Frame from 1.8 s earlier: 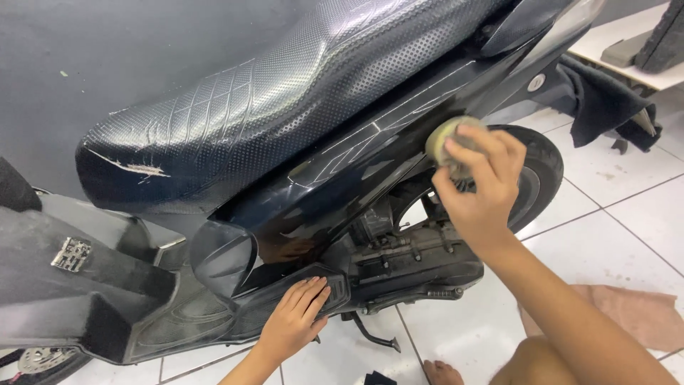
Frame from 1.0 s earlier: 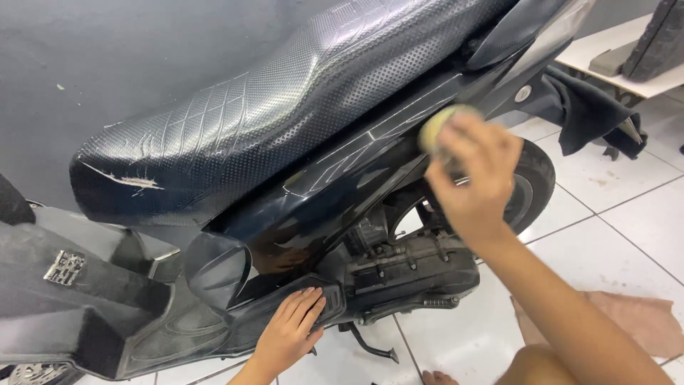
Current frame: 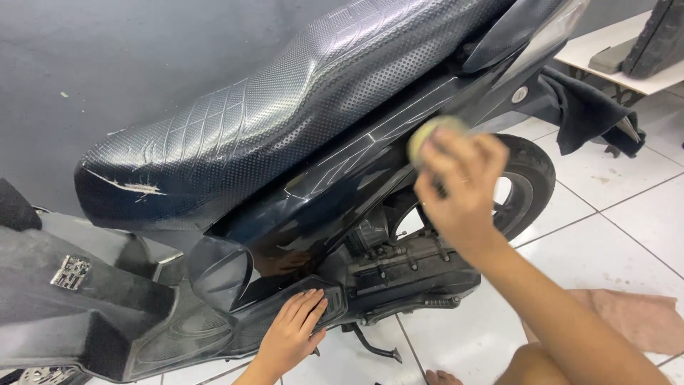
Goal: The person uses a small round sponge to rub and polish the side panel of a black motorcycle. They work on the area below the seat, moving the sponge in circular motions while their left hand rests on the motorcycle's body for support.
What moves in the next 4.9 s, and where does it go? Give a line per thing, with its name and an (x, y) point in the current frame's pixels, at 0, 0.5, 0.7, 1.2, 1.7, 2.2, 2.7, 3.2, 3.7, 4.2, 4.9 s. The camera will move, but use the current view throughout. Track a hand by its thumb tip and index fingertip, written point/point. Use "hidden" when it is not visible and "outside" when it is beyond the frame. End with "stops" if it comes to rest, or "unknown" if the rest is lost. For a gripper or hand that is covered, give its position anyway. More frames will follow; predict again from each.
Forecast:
small round yellow-gray sponge: (437, 144) (450, 125) (420, 163) (428, 129) (437, 107) (433, 90) (394, 128) (369, 134) (373, 126) (356, 141) (325, 167)
right hand: (426, 165)/(423, 158) (431, 145)/(438, 132) (419, 168)/(418, 161) (426, 139)/(421, 124) (427, 131)/(416, 112) (421, 118)/(407, 96) (398, 149)/(385, 127) (363, 158)/(353, 132) (355, 146)/(353, 130) (337, 162)/(333, 144) (316, 187)/(307, 183)

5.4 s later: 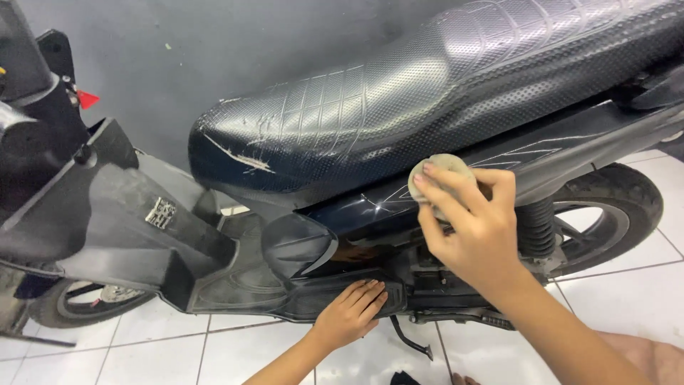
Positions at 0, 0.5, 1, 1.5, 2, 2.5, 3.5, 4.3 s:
small round yellow-gray sponge: (441, 184) (415, 198) (375, 223) (358, 222) (365, 236) (363, 260) (389, 259) (400, 263)
right hand: (422, 198)/(414, 191) (403, 207)/(397, 201) (367, 231)/(366, 226) (355, 242)/(348, 238) (359, 251)/(351, 246) (363, 260)/(350, 262) (396, 269)/(383, 270) (404, 266)/(394, 269)

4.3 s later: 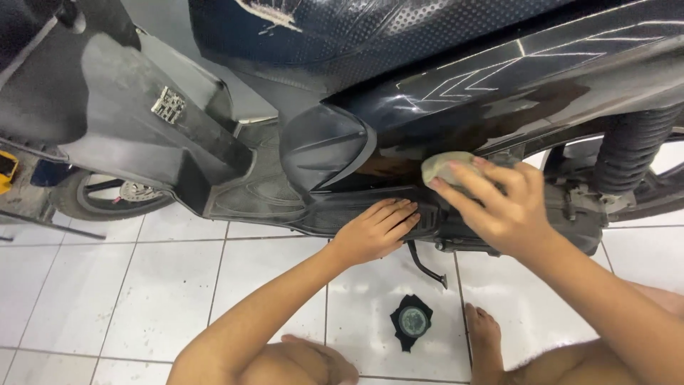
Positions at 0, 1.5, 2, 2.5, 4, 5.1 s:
small round yellow-gray sponge: (451, 172) (505, 156) (532, 140) (608, 119) (673, 98) outside
right hand: (455, 177)/(441, 179) (503, 164)/(497, 167) (524, 151)/(517, 154) (571, 132)/(578, 128) (639, 111)/(659, 104) outside

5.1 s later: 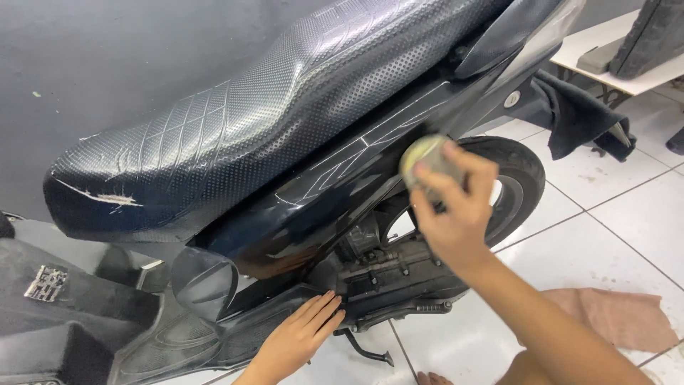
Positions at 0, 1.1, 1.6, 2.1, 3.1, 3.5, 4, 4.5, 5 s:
small round yellow-gray sponge: (430, 165) (446, 141) (420, 152) (369, 151) (400, 119) (358, 161) (354, 146) (346, 162) (314, 183)
right hand: (424, 177)/(420, 174) (424, 155)/(429, 150) (408, 165)/(405, 157) (368, 158)/(354, 150) (382, 141)/(372, 128) (356, 171)/(343, 158) (336, 158)/(332, 140) (326, 175)/(320, 160) (307, 189)/(300, 173)

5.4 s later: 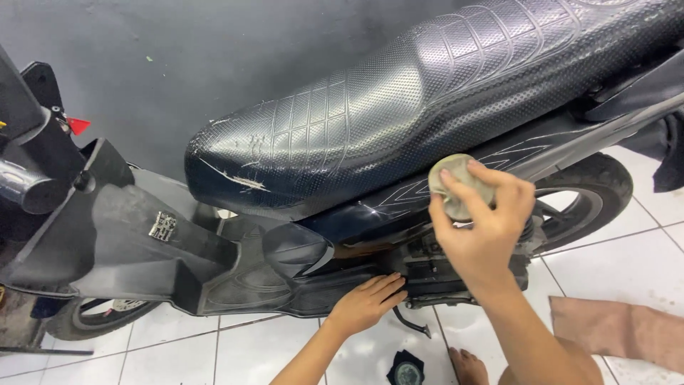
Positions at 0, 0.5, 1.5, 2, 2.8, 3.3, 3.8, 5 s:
small round yellow-gray sponge: (460, 185) (415, 207) (372, 217) (345, 226) (350, 258) (352, 258) (370, 253) (386, 248)
right hand: (434, 190)/(437, 182) (401, 212)/(405, 200) (362, 228)/(356, 223) (334, 237)/(332, 235) (353, 266)/(342, 268) (359, 268)/(347, 266) (372, 262)/(358, 264) (386, 255)/(380, 260)

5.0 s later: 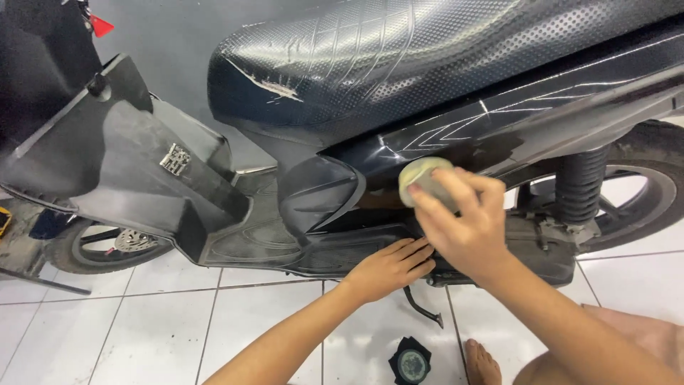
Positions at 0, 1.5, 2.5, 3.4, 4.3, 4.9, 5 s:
small round yellow-gray sponge: (429, 184) (509, 168) (577, 137) (596, 140) (613, 130) (644, 119) (621, 139)
right hand: (426, 194)/(419, 196) (503, 173)/(495, 177) (550, 150)/(554, 151) (557, 155)/(594, 139) (586, 147)/(608, 132) (618, 133)/(634, 121) (608, 145)/(614, 137)

